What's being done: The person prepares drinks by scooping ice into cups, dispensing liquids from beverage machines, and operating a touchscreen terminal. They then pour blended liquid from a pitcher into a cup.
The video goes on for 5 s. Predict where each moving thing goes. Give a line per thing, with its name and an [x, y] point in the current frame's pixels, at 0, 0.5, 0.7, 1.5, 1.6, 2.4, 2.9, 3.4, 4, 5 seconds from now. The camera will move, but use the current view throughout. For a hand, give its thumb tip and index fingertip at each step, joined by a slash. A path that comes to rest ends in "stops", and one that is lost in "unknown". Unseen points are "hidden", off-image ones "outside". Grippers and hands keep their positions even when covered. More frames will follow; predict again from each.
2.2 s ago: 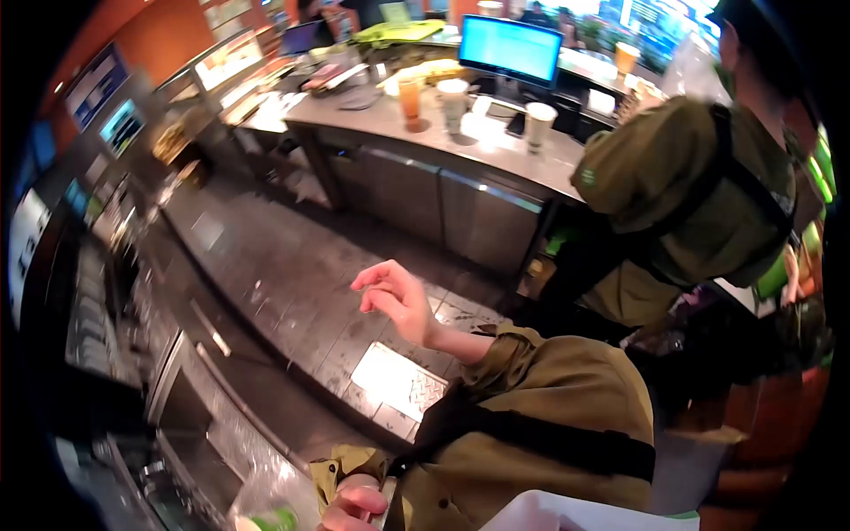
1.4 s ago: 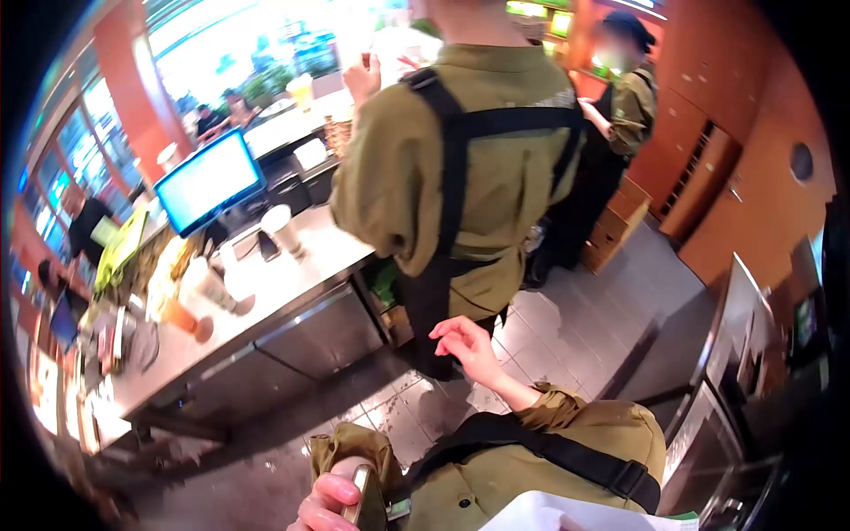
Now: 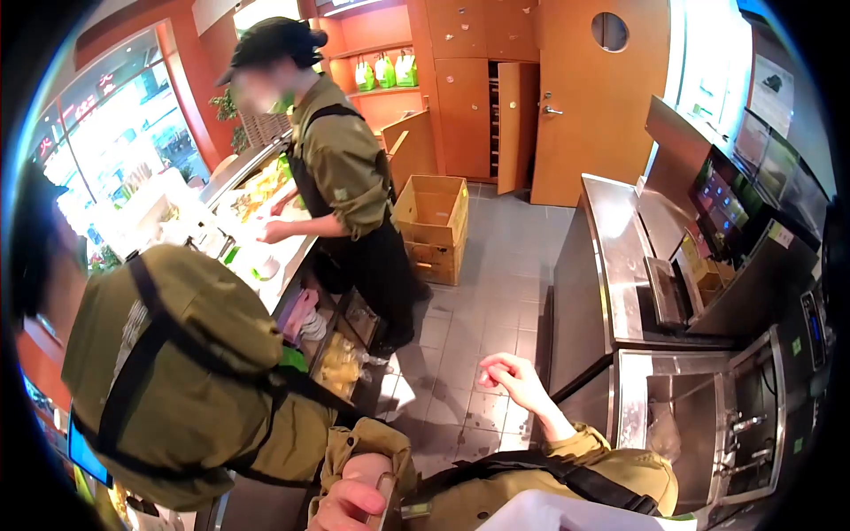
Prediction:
smartphone: [381, 502] [393, 227] [397, 158] [460, 103] [461, 101] [470, 104] [531, 229] outside hidden hidden
left hand: outside [365, 264]/[347, 238] [374, 173]/[375, 149] [473, 99]/[470, 82] [475, 96]/[472, 79] [482, 101]/[479, 85] [593, 220]/[611, 196] outside unknown
right hand: [488, 369]/[479, 367] [470, 246]/[463, 248] [467, 211]/[462, 212] [465, 165]/[462, 168] [462, 164]/[459, 168] [471, 172]/[468, 176] [434, 322]/[418, 336] outside outside [92, 461]/[80, 452]

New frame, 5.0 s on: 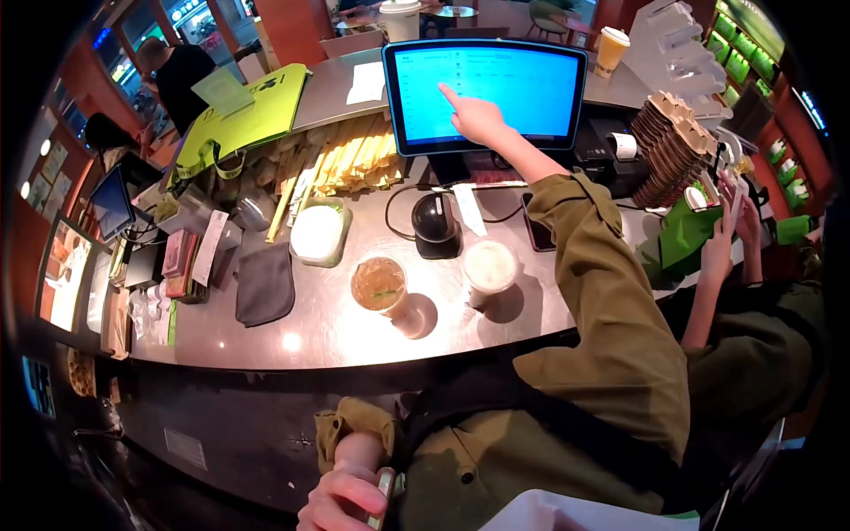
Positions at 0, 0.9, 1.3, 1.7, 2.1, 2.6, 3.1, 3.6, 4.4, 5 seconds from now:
smartphone: [381, 499] [300, 464] [297, 462] [300, 458] [301, 461] [298, 472] [321, 456] [339, 443] [381, 437] [400, 436]
right hand: [457, 117]/[443, 85] [445, 117]/[435, 90] [445, 138]/[428, 111] [436, 112]/[419, 82] [447, 131]/[429, 103] [443, 139]/[447, 133] [511, 107]/[490, 77] [474, 100]/[460, 68] [512, 131]/[522, 99] [530, 135]/[545, 114]

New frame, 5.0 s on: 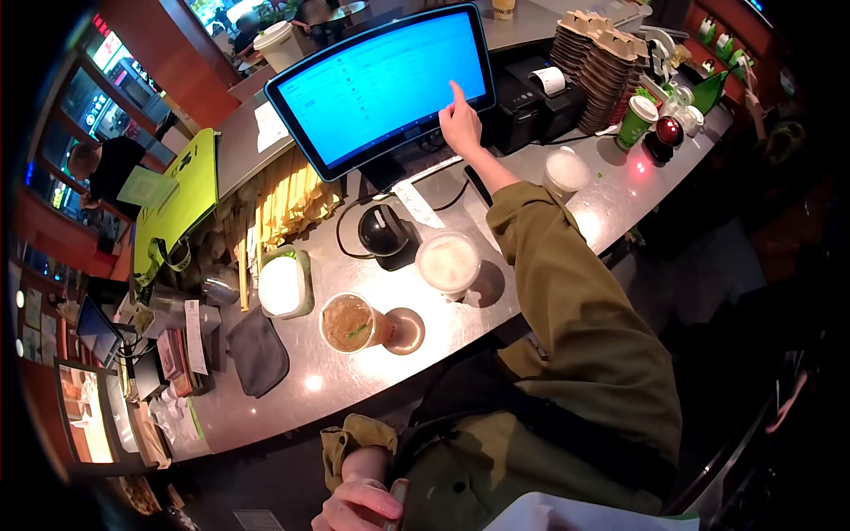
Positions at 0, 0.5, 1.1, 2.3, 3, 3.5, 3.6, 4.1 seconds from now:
smartphone: [396, 504] [403, 505] [410, 512] [405, 514] [412, 514] [417, 515] [417, 516] [413, 526]
right hand: [446, 109]/[454, 81] [441, 99]/[443, 69] [443, 78]/[447, 55] [444, 112]/[445, 88] [449, 82]/[449, 55] [437, 100]/[430, 77] [434, 92]/[428, 67] [445, 83]/[442, 59]

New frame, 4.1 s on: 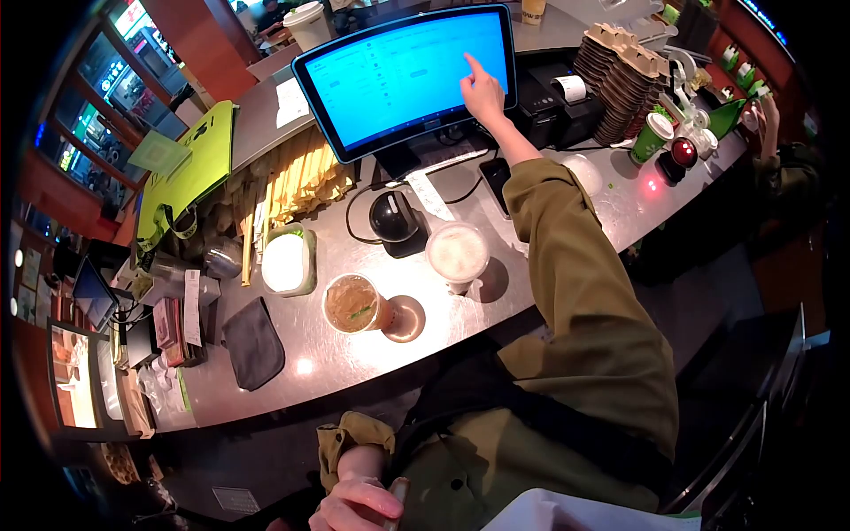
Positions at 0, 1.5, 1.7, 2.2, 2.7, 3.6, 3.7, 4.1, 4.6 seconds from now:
smartphone: [397, 504] [377, 499] [378, 501] [378, 507] [386, 510] [397, 494] [397, 494] [396, 497] [423, 500]
right hand: [467, 79]/[467, 56] [466, 79]/[464, 50] [459, 92]/[454, 61] [458, 92]/[454, 62] [460, 100]/[456, 71] [456, 105]/[450, 70] [457, 107]/[450, 70] [461, 112]/[451, 76] [457, 118]/[448, 88]

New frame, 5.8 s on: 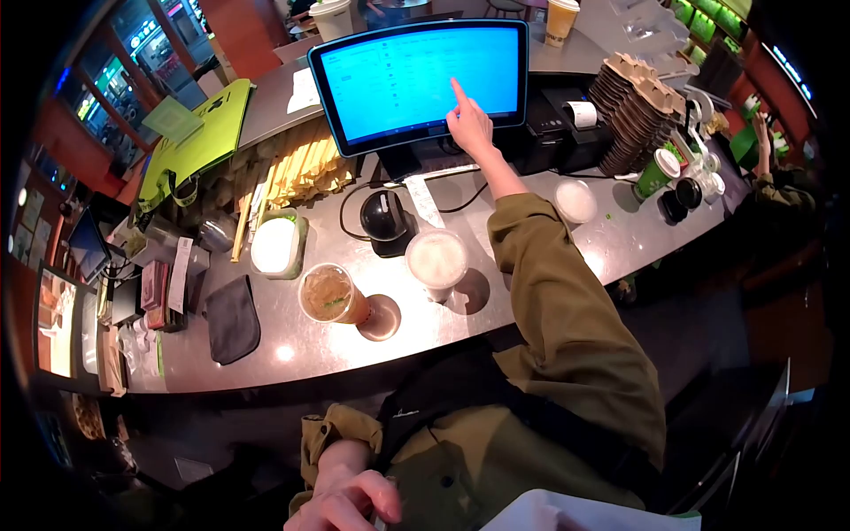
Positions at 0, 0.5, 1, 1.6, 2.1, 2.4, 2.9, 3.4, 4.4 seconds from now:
smartphone: [385, 506] [385, 502] [348, 497] [205, 360] [255, 322] [272, 334] stops
left hand: outside outside outside [195, 390]/[205, 324] [236, 338]/[244, 325] [263, 338]/[255, 331] [265, 334]/[249, 330] [251, 336]/[243, 337] [301, 465]/[304, 465]
right hand: [452, 113]/[454, 81] [452, 117]/[452, 92] [457, 110]/[457, 82] [457, 108]/[457, 81] [453, 109]/[452, 87] [450, 108]/[451, 85] [450, 104]/[452, 77] [459, 120]/[461, 106] [455, 117]/[456, 91]

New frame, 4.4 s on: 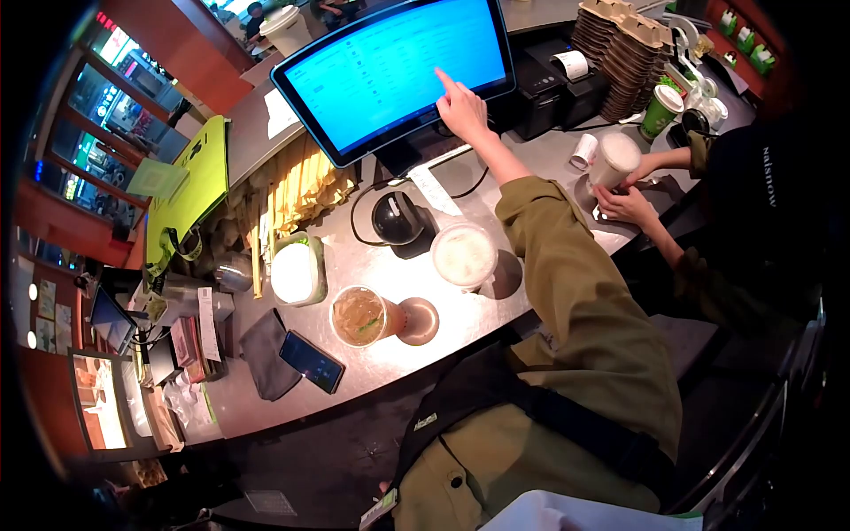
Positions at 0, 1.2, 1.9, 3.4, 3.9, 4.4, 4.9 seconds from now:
left hand: [369, 475]/[372, 474] [383, 450]/[387, 453] [381, 447]/[387, 452] [410, 457]/[414, 460] [406, 450]/[409, 456] stops
right hand: [445, 97]/[438, 70] [454, 106]/[445, 68] [458, 102]/[447, 71] [431, 95]/[419, 72] [449, 102]/[445, 76] [452, 99]/[447, 72] [453, 95]/[447, 69]

